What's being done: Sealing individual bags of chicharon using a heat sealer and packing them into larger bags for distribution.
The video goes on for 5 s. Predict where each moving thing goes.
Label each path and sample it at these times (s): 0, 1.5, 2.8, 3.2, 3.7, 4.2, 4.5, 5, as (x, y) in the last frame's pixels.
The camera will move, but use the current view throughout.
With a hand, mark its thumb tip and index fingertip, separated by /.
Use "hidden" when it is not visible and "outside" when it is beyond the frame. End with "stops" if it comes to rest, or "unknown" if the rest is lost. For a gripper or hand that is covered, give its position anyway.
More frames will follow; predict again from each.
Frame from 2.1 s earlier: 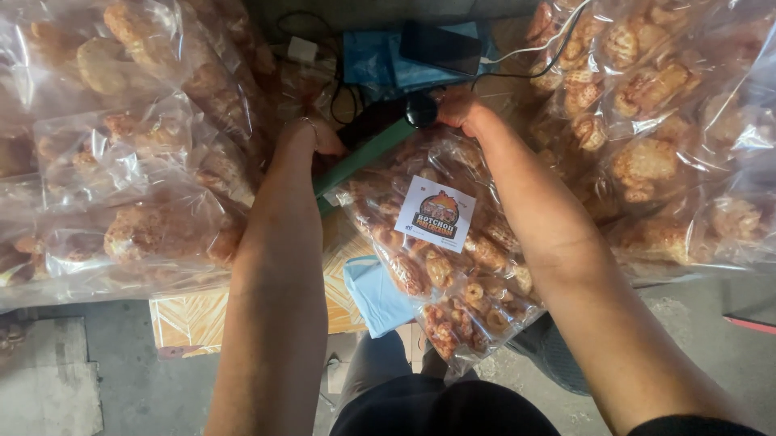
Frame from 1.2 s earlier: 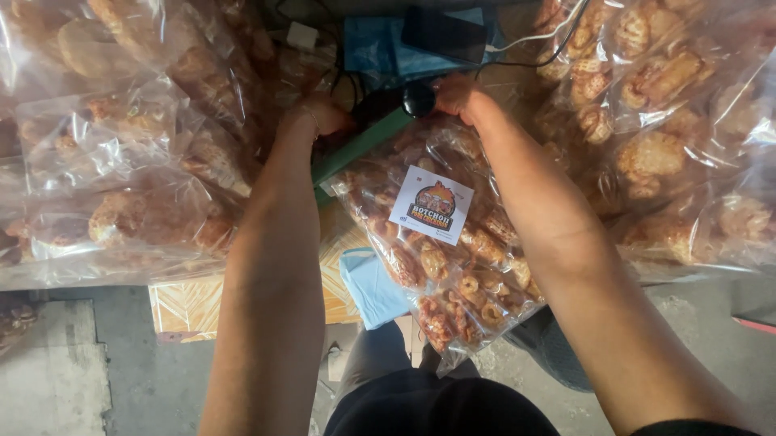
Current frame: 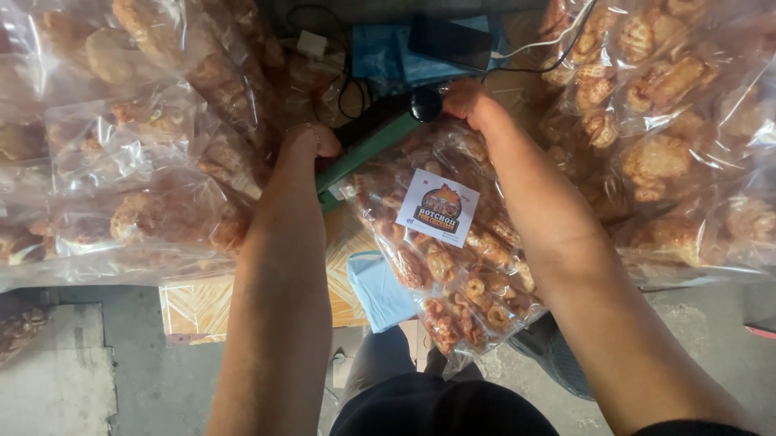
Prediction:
clear labeled bag of chicharon: (444, 234) (444, 243) (444, 259) (448, 252) (459, 248) (508, 287) outside (395, 352)
green heat sealer with black knob: (370, 148) (370, 148) (342, 165) (350, 166) (354, 164) (375, 152) stops
left hand: (323, 150)/(322, 153) (351, 133)/(341, 138) (464, 68)/(447, 76) (467, 64)/(449, 75) (481, 40)/(471, 21) (479, 160)/(466, 137) outside (386, 428)/(400, 430)
right hand: (438, 115)/(436, 106) (433, 100)/(439, 105) (435, 114)/(435, 113) (433, 114)/(432, 113) (447, 104)/(445, 103) (586, 133)/(590, 134) outside outside

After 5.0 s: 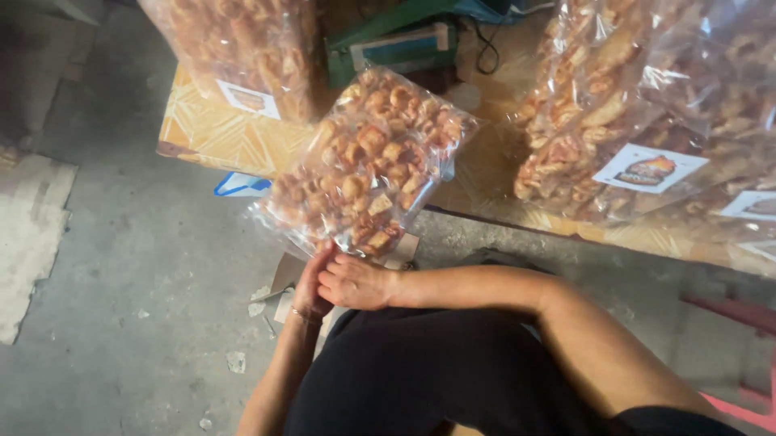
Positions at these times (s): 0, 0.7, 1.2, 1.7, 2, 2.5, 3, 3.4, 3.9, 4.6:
clear labeled bag of chicharon: (361, 167) (364, 177) (364, 173) (410, 158) (417, 172) (445, 190) (449, 176) (467, 146) (457, 114) (455, 99)
left hand: (330, 243)/(341, 252) (344, 251)/(344, 251) (342, 255)/(349, 250) (312, 164)/(313, 169) (362, 134)/(357, 132) (387, 105)/(351, 86) (394, 94)/(368, 107) (420, 52)/(402, 61) (423, 3)/outside outside
right hand: (331, 289)/(329, 290) (338, 196)/(326, 158) (352, 167)/(341, 134) (489, 180)/(491, 169) (478, 225)/(476, 230) (489, 243)/(485, 242) (490, 234)/(485, 234) (488, 200)/(485, 205) (485, 175)/(483, 178) (483, 170)/(480, 175)

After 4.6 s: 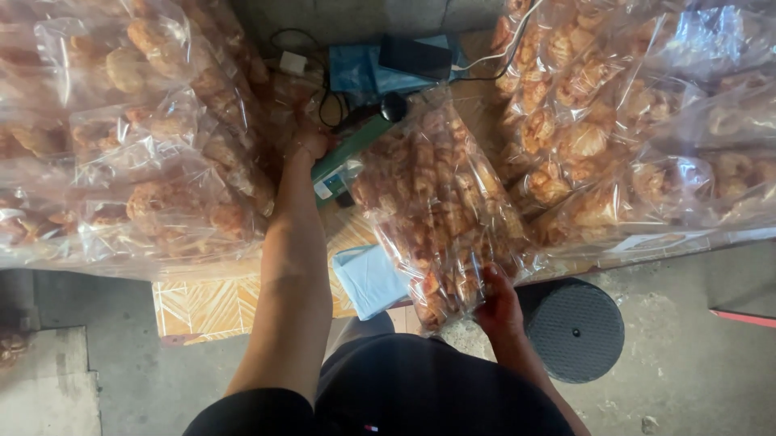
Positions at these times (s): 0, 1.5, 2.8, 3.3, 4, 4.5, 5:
clear labeled bag of chicharon: (434, 208) (441, 202) (462, 214) (465, 207) (464, 228) (550, 329) outside
green heat sealer with black knob: (352, 150) (352, 150) (335, 166) (338, 160) (373, 169) stops
left hand: (311, 108)/(317, 114) (358, 145)/(351, 145) (419, 63)/(405, 45) (423, 68)/(408, 44) (406, 33)/(390, 24) (432, 154)/(387, 107) (364, 428)/(333, 356)
right hand: (488, 270)/(486, 272) (495, 266)/(495, 268) (487, 269)/(486, 281) (486, 272)/(480, 262) (482, 292)/(491, 273) (586, 349)/(580, 292) (572, 416)/(585, 382)

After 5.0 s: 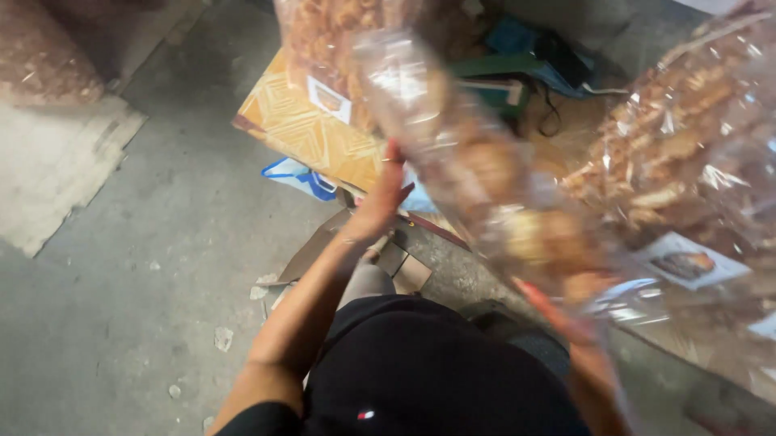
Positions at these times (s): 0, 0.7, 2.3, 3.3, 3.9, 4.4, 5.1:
clear labeled bag of chicharon: (491, 188) (498, 161) (541, 389) (533, 372) stops
clear labeled bag of chicharon: hidden hidden hidden outside outside (401, 36) (524, 201)
left hand: (401, 160)/(395, 133) (434, 185)/(458, 153) (535, 354)/(556, 349) (344, 2)/outside outside outside (602, 176)/(588, 158)
right hand: (548, 275)/(583, 234) (562, 352)/(641, 350) (528, 380)/(537, 375) outside outside (479, 35)/(493, 2) (629, 187)/(633, 184)

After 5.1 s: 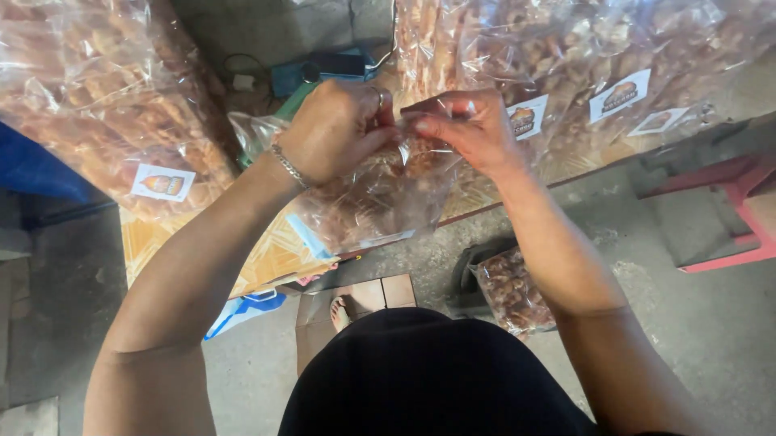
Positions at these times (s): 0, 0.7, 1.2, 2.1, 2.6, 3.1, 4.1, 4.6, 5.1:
clear labeled bag of chicharon: (370, 194) (411, 192) (394, 209) (368, 177) (375, 187) (369, 192) (364, 191) (369, 198) (363, 190)
left hand: (399, 133)/(379, 130) (363, 187)/(334, 145) (310, 176)/(304, 184) (277, 125)/(284, 135) (296, 141)/(293, 144) (272, 146)/(267, 151) (311, 115)/(308, 127) (287, 152)/(282, 153) (297, 126)/(296, 131)
right hand: (417, 126)/(418, 123) (455, 111)/(457, 109) (372, 109)/(390, 116) (347, 105)/(363, 102) (349, 107)/(353, 102) (345, 95)/(347, 101) (344, 103)/(344, 108) stops

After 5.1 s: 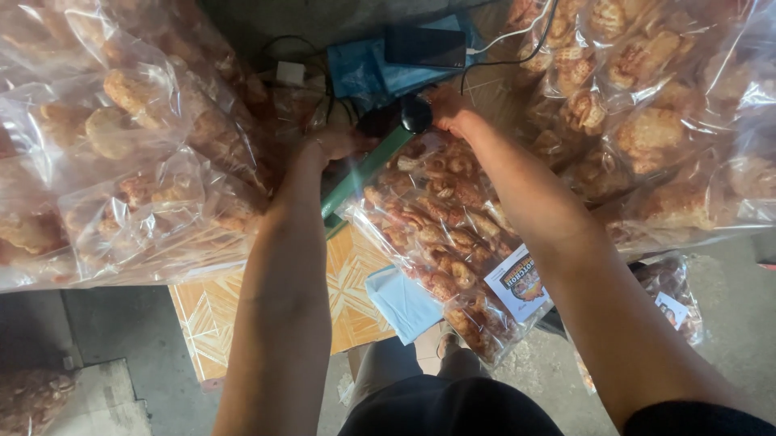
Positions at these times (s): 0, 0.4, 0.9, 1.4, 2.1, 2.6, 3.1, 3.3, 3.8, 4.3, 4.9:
clear labeled bag of chicharon: (451, 242) (453, 246) (453, 249) (453, 250) (459, 252) (565, 296) (455, 433) (441, 377) (444, 376) (452, 352) (539, 277)
green heat sealer with black knob: (367, 167) (367, 167) (344, 173) (340, 178) (343, 179) (376, 182) stops
left hand: (366, 152)/(362, 151) (390, 116)/(388, 112) (447, 83)/(435, 64) (441, 85)/(433, 78) (447, 87)/(439, 94) (555, 290)/(520, 248) outside outside/(401, 432) outside/(373, 413) outside/(386, 411) (421, 209)/(424, 209)
right hand: (423, 111)/(423, 115) (429, 107)/(428, 118) (426, 120)/(434, 120) (422, 121)/(433, 126) (430, 119)/(444, 125) (592, 131)/(614, 116) outside outside (432, 417)/(410, 386) (535, 294)/(533, 253) (578, 332)/(571, 322)

